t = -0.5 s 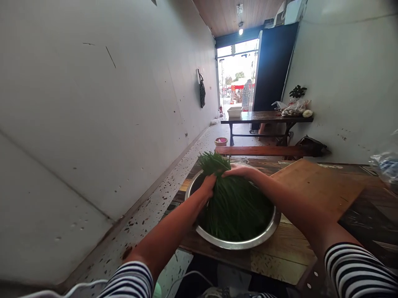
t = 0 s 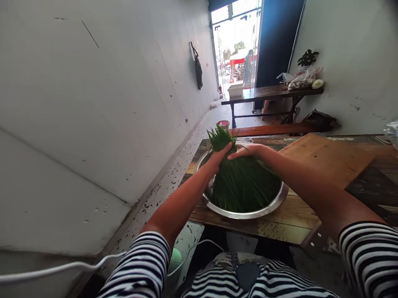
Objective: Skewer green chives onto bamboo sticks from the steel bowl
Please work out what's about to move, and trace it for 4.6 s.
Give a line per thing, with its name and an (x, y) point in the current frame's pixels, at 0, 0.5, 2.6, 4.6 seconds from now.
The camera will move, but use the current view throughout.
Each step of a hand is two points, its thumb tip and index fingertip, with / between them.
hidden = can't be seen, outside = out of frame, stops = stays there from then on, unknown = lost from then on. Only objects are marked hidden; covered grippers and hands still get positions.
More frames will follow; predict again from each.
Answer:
bunch of green chives: (238, 174) (234, 171) (236, 133) hidden
left hand: (232, 143)/(233, 147) (238, 144)/(233, 142) (239, 100)/(238, 101) unknown
right hand: (227, 157)/(226, 151) (229, 159)/(226, 146) (226, 120)/(229, 109) unknown

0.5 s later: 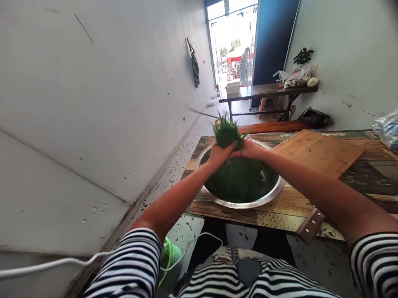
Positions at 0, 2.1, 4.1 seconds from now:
bunch of green chives: (234, 164) (236, 126) hidden
left hand: (237, 138)/(233, 136) (239, 94)/(237, 96) unknown
right hand: (229, 153)/(226, 141) (227, 113)/(229, 103) unknown

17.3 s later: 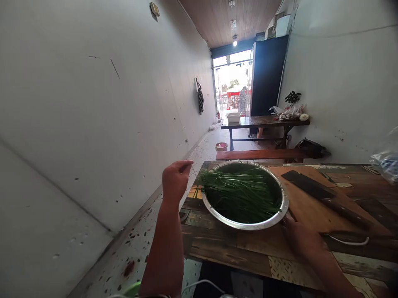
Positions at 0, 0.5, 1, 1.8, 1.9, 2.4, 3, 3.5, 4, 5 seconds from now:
bundle of bamboo skewers: (292, 217) hidden hidden (286, 223) (286, 223) (285, 228) stops
single bamboo skewer: hidden hidden hidden hidden hidden hidden hidden hidden (318, 211) (257, 186)
right hand: (285, 227)/(285, 226) (284, 224)/(288, 234) (283, 220)/(288, 231) (279, 203)/(277, 204) (283, 204)/(280, 205) (301, 221)/(296, 226) (336, 238)/(331, 236) (323, 235)/(323, 227) (326, 232)/(327, 226) (266, 203)/(261, 205)

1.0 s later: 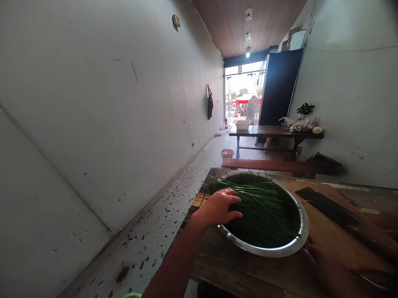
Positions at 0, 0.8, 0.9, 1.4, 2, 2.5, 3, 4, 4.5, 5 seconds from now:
single bamboo skewer: hidden hidden hidden hidden hidden hidden (343, 241) (273, 203) (278, 207) (274, 198)
left hand: (241, 217)/(243, 199) (246, 251)/(256, 212) (244, 252)/(255, 213) (253, 247)/(259, 210) (264, 239)/(267, 206) (253, 248)/(264, 207) (252, 246)/(260, 202) (253, 241)/(258, 202) (256, 237)/(254, 194) (254, 194)/(256, 195)
right hand: (301, 246)/(306, 260) (297, 226)/(293, 226) (301, 228)/(296, 228) (322, 250)/(316, 255) (370, 280)/(361, 275) (351, 273)/(348, 260) (356, 270)/(354, 260) (283, 225)/(277, 227) (291, 221)/(281, 211) (285, 209)/(277, 205)

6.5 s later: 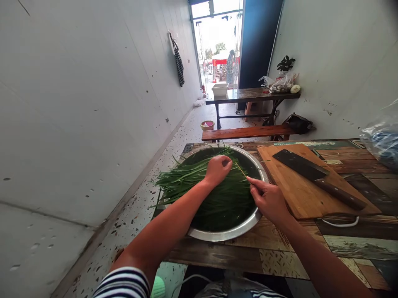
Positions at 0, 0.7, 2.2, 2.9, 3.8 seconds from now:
right hand: (251, 186)/(243, 178) (251, 186)/(244, 178) (251, 185)/(245, 183) (251, 185)/(245, 183) (254, 185)/(251, 185)

